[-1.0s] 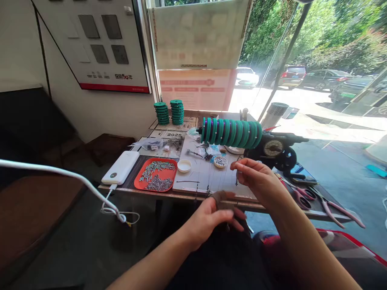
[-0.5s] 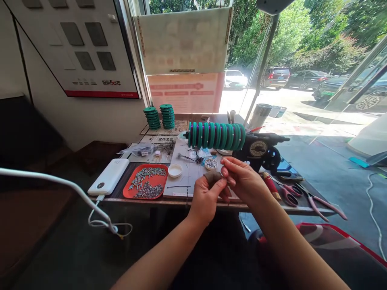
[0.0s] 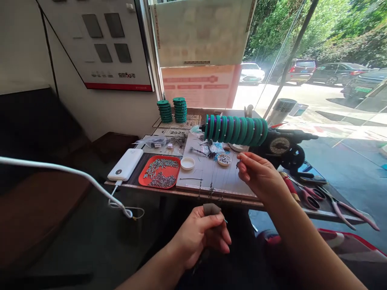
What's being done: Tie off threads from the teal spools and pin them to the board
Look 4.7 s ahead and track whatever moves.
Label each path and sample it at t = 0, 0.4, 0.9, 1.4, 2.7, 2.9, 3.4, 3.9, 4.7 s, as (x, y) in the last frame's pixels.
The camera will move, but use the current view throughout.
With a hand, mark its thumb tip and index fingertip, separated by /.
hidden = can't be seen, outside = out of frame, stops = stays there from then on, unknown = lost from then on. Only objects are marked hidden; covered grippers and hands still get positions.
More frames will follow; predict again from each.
thin beaded thread: (231, 189) (227, 193) (224, 191) (223, 193) (238, 168) (233, 183) (230, 192) (221, 207) hidden
thin beaded thread: hidden hidden hidden hidden hidden hidden hidden (238, 162) (246, 160)
left hand: (226, 216)/(223, 223) (218, 222)/(217, 231) (212, 224)/(214, 238) (210, 228)/(212, 243) (244, 171)/(244, 178) (233, 198)/(232, 208) (229, 218)/(226, 228) (224, 216)/(227, 224) (247, 178)/(242, 170)
right hand: (240, 157)/(240, 157) (238, 158)/(237, 159) (239, 157)/(238, 158) (239, 157)/(239, 158) (240, 164)/(239, 169) (237, 172)/(238, 177) (237, 166)/(239, 171) (221, 211)/(222, 217) (250, 155)/(249, 161)

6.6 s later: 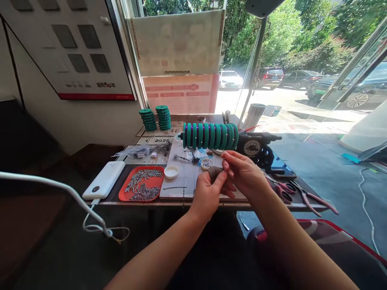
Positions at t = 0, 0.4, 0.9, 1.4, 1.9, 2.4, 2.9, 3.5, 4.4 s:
thin beaded thread: (224, 165) (215, 184) (212, 190) (209, 190) (209, 192) (207, 193) (208, 192) (223, 166) (209, 207)
left hand: (232, 168)/(233, 176) (213, 210)/(214, 223) (203, 218)/(206, 235) (198, 224)/(203, 239) (196, 228)/(200, 243) (193, 231)/(198, 245) (206, 227)/(208, 219) (228, 165)/(230, 170) (214, 211)/(218, 218)
right hand: (224, 154)/(223, 157) (222, 157)/(223, 160) (219, 158)/(220, 161) (219, 157)/(221, 160) (220, 157)/(221, 159) (219, 157)/(221, 160) (218, 161)/(219, 166) (223, 163)/(224, 166) (210, 203)/(212, 212)

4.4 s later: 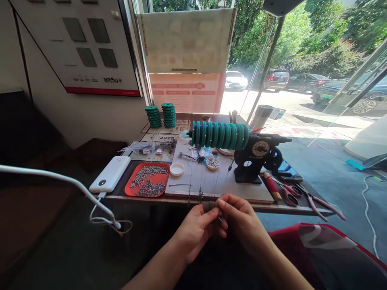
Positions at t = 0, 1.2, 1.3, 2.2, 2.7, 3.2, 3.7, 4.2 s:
thin beaded thread: (230, 167) (244, 171) (241, 176) (236, 179) (240, 169) (230, 186) (225, 185) (225, 187)
left hand: (223, 208)/(226, 215) (248, 180)/(248, 186) (245, 183)/(246, 190) (236, 213)/(241, 206) (248, 172)/(248, 180) (231, 206)/(231, 217) (220, 207)/(225, 220) (220, 213)/(224, 227)
right hand: (219, 199)/(220, 209) (242, 159)/(242, 165) (240, 160)/(240, 166) (236, 163)/(238, 169) (239, 159)/(238, 162) (237, 161)/(236, 164) stops

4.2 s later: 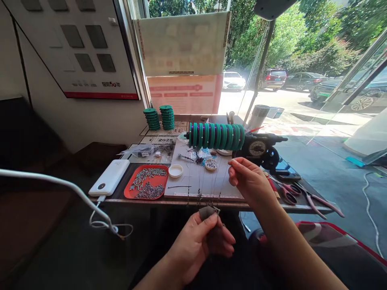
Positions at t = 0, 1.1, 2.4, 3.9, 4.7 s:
thin beaded thread: (223, 188) (221, 192) (236, 168) (225, 199) (228, 198)
left hand: (218, 214)/(222, 228) (211, 218)/(216, 232) (244, 171)/(243, 176) (233, 203)/(236, 208) (233, 204)/(238, 202)
right hand: (232, 162)/(231, 164) (232, 161)/(231, 164) (237, 166)/(236, 171) (229, 197)/(230, 205) (230, 196)/(227, 202)

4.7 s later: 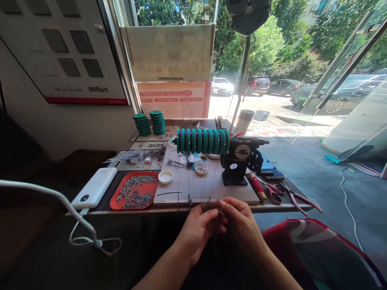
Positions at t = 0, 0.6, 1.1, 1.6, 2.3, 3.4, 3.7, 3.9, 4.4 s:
left hand: (221, 210)/(226, 208) (201, 181)/(204, 172) (183, 139)/(185, 131) (186, 125)/(186, 130) (187, 137)/(191, 130) (185, 125)/(185, 127) (195, 132)/(194, 128) (194, 129)/(193, 129) (194, 129)/(190, 130)
right hand: (218, 202)/(216, 208) (216, 123)/(218, 138) (212, 122)/(211, 131) (200, 129)/(206, 141) (197, 128)/(200, 135) (199, 127)/(200, 137) (199, 123)/(200, 134) (201, 121)/(202, 130) (185, 149)/(183, 148)

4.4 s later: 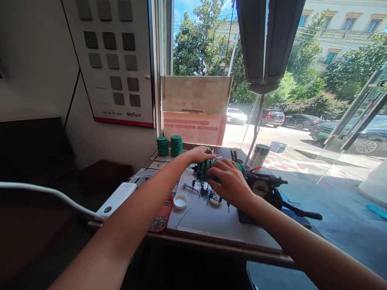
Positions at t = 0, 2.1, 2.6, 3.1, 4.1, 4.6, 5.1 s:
row of teal spools: (219, 168) (219, 170) (218, 170) (218, 171) (225, 174) stops
right hand: (210, 177)/(208, 175) (229, 176)/(229, 180) (225, 179)/(224, 185) (228, 177)/(227, 177) (237, 190)/(233, 192) (216, 196)/(214, 195) (218, 196)/(214, 196)

